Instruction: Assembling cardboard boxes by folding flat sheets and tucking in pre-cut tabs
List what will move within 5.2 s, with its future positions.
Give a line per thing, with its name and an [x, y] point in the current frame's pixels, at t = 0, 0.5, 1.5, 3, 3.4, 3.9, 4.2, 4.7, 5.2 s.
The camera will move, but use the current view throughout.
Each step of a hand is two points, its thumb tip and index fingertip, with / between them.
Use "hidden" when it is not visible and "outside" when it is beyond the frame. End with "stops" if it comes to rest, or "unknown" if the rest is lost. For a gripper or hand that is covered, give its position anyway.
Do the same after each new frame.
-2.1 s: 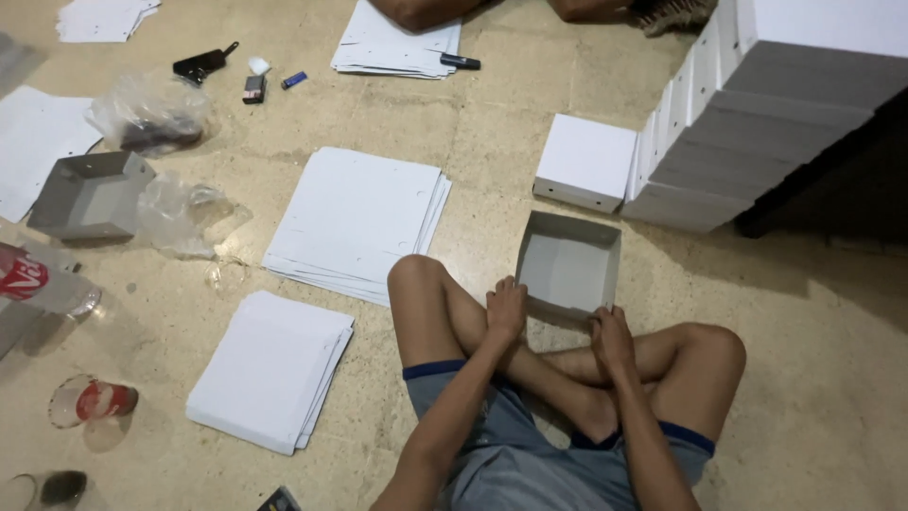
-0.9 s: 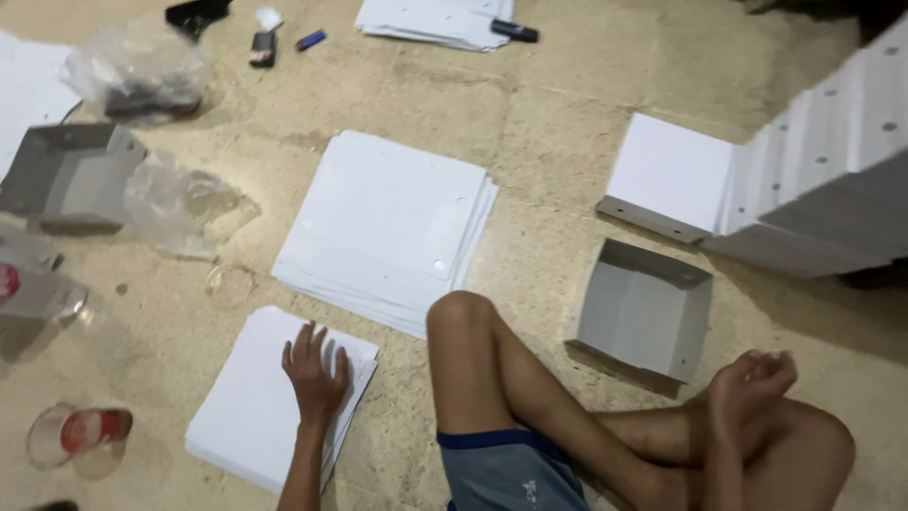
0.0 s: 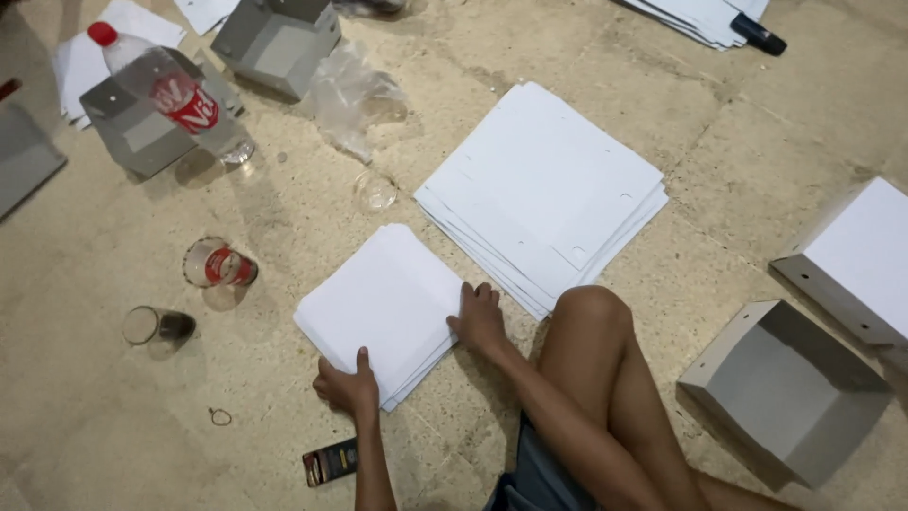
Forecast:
deep grey cardboard box base: [783, 392] [783, 392] [783, 392] [783, 392] [783, 392] [783, 392] [774, 359] [716, 317] [721, 282]
white and grey cardboard lid sheet: [380, 309] [376, 310] [383, 304] [416, 296] [505, 313] [545, 314] [561, 327] [594, 354] [597, 363]
left hand: [363, 351]/[327, 359] [330, 350]/[321, 355] [354, 349]/[331, 345] [456, 404]/[385, 323] [558, 415]/[518, 347] [483, 361]/[495, 370] [465, 366]/[474, 347] [495, 373]/[502, 363] [503, 381]/[510, 374]
right hand: [453, 322]/[464, 291] [453, 318]/[469, 289] [457, 302]/[467, 294] [482, 306]/[481, 286] [566, 347]/[572, 318] [745, 404]/[748, 369] [814, 427]/[863, 436] [738, 375]/[753, 363] [764, 338]/[773, 334]

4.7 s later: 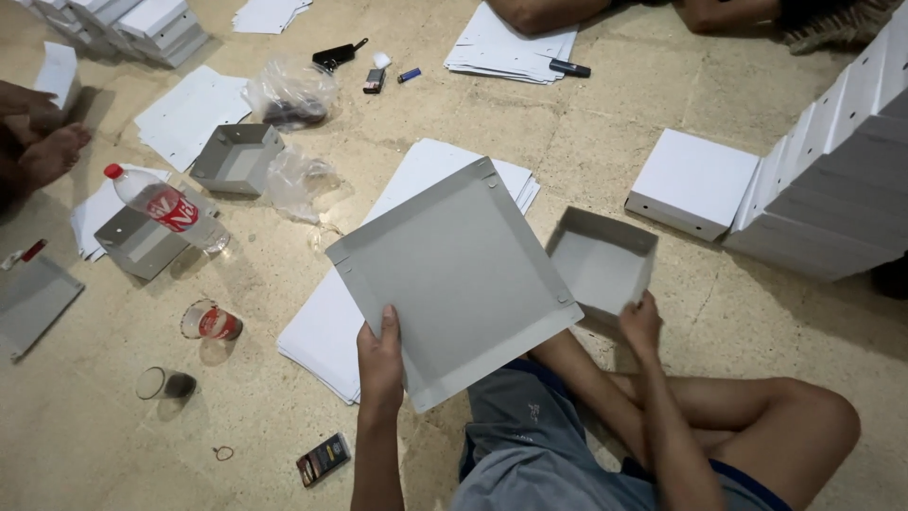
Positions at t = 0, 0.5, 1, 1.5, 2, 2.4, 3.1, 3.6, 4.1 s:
deep grey cardboard box base: [602, 265] [575, 230] [596, 218] [594, 225] [581, 216] [574, 220] stops
white and grey cardboard lid sheet: [453, 281] [456, 287] [629, 333] [701, 326] [675, 319] [679, 308] [678, 315] stops
left hand: [381, 308]/[396, 310] [387, 311]/[404, 316] [561, 319]/[557, 318] [583, 276]/[590, 279] [587, 268]/[592, 265] [687, 277]/[696, 263] [735, 266]/[738, 271] [740, 278]/[741, 268] [730, 288]/[735, 283]
right hand: [629, 302]/[642, 292] [615, 259]/[631, 258] [702, 298]/[695, 283] [762, 305]/[779, 314] [734, 303]/[744, 308] [738, 299]/[747, 306] [741, 300]/[743, 303] [745, 292]/[739, 293] [756, 290]/[746, 291]

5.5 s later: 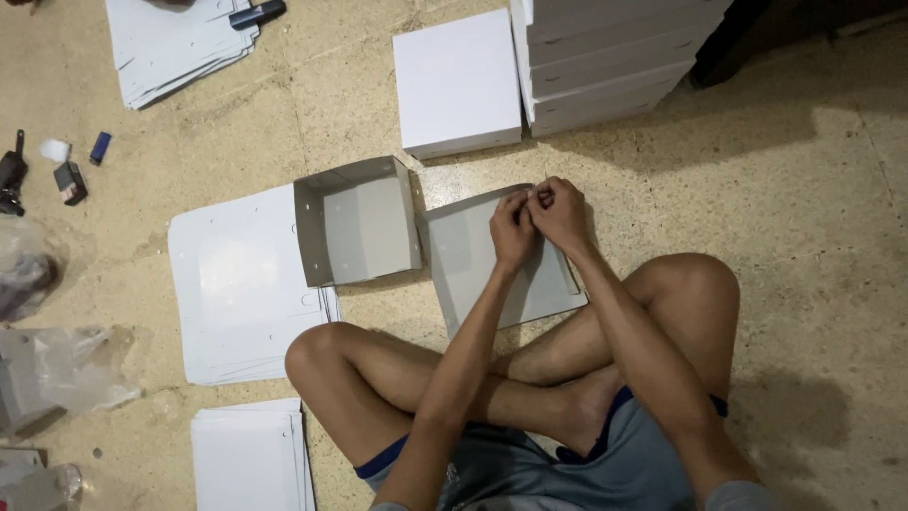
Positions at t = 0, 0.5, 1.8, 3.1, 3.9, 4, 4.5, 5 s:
white and grey cardboard lid sheet: [504, 260] [500, 263] [484, 252] [477, 245] [477, 233] stops
left hand: [528, 204]/[536, 192] [542, 261]/[541, 245] [557, 304]/[551, 299] [538, 293]/[533, 292] [538, 279]/[538, 273] stops
right hand: [532, 196]/[538, 198] [535, 201]/[537, 203] [552, 288]/[562, 297] [548, 279]/[556, 292] [543, 267]/[549, 278] stops

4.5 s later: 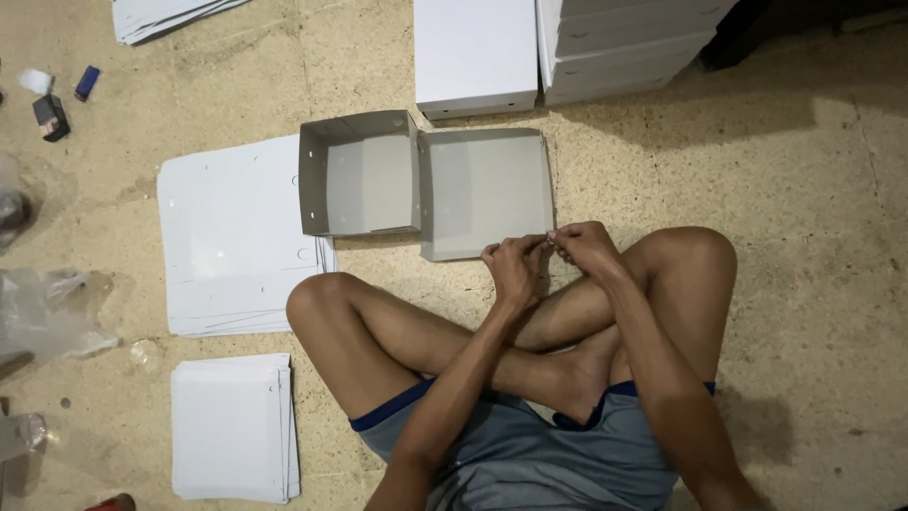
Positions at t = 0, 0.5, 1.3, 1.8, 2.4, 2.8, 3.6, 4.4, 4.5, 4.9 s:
white and grey cardboard lid sheet: [485, 194] [485, 191] [490, 193] [495, 211] [492, 217] [492, 242] [517, 240] stops
left hand: [545, 245]/[546, 241] [546, 246]/[548, 235] [334, 287]/[326, 289] [291, 291]/[308, 291] [414, 248]/[404, 242] [410, 248]/[408, 246] [438, 229]/[446, 219] [443, 231]/[448, 219] [445, 225]/[443, 213] [443, 216]/[435, 207]
right hand: [551, 233]/[551, 243] [552, 233]/[549, 243] [541, 246]/[563, 248] [514, 282]/[547, 310] [549, 191]/[549, 168] [564, 224]/[570, 224] [544, 187]/[556, 158] [538, 168]/[531, 165] [535, 168]/[530, 157] [545, 170]/[538, 169]

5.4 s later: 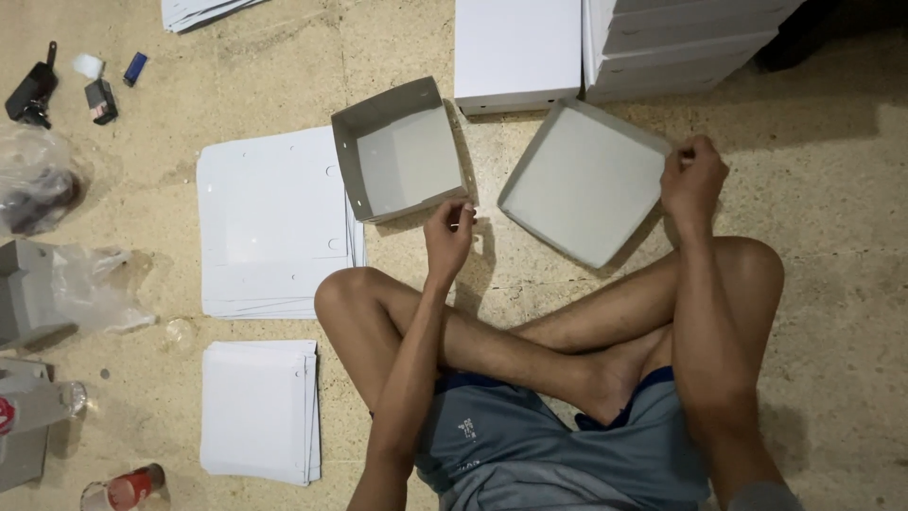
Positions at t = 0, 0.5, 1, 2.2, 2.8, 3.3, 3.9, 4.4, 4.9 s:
white and grey cardboard lid sheet: [586, 183] [539, 203] [530, 193] [518, 184] [518, 183] [518, 185] [526, 197] [527, 201] [535, 215]
left hand: [468, 206]/[473, 205] [496, 232]/[498, 222] [570, 263]/[567, 262] [560, 247]/[571, 236] [559, 250]/[572, 239] [561, 257]/[568, 247] [464, 233]/[443, 236] [477, 263]/[465, 263] [480, 273]/[465, 280]
right hand: [678, 150]/[676, 156] [591, 254]/[600, 263] [582, 242]/[586, 260] [579, 238]/[578, 240] [578, 233]/[576, 240] [572, 237]/[575, 246] [581, 249]/[590, 266] [583, 255]/[592, 269] [583, 267]/[607, 279]

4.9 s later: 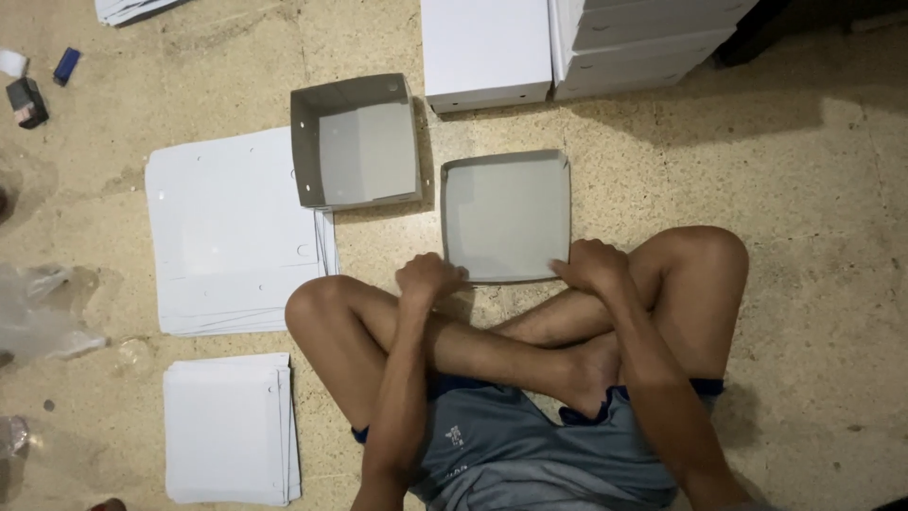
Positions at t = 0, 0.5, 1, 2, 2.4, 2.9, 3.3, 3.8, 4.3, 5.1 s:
white and grey cardboard lid sheet: [506, 216] [510, 211] [503, 213] [498, 220] [497, 222] [498, 228] [520, 218] [528, 219] stops
left hand: [455, 277]/[440, 285] [530, 180]/[526, 188] [558, 161]/[555, 163] [552, 177]/[556, 169] [552, 184]/[556, 175] [545, 194]/[550, 173] [466, 195]/[461, 167] [460, 175]/[470, 150] [461, 175]/[471, 170] [463, 177]/[473, 173]
right hand: [557, 265]/[580, 276] [570, 168]/[577, 169] [569, 178]/[568, 170] [568, 170]/[561, 179] [568, 171]/[562, 181] [555, 178]/[553, 179] [573, 173]/[576, 173] [582, 160]/[581, 145] [579, 166]/[555, 157] [578, 166]/[555, 157]

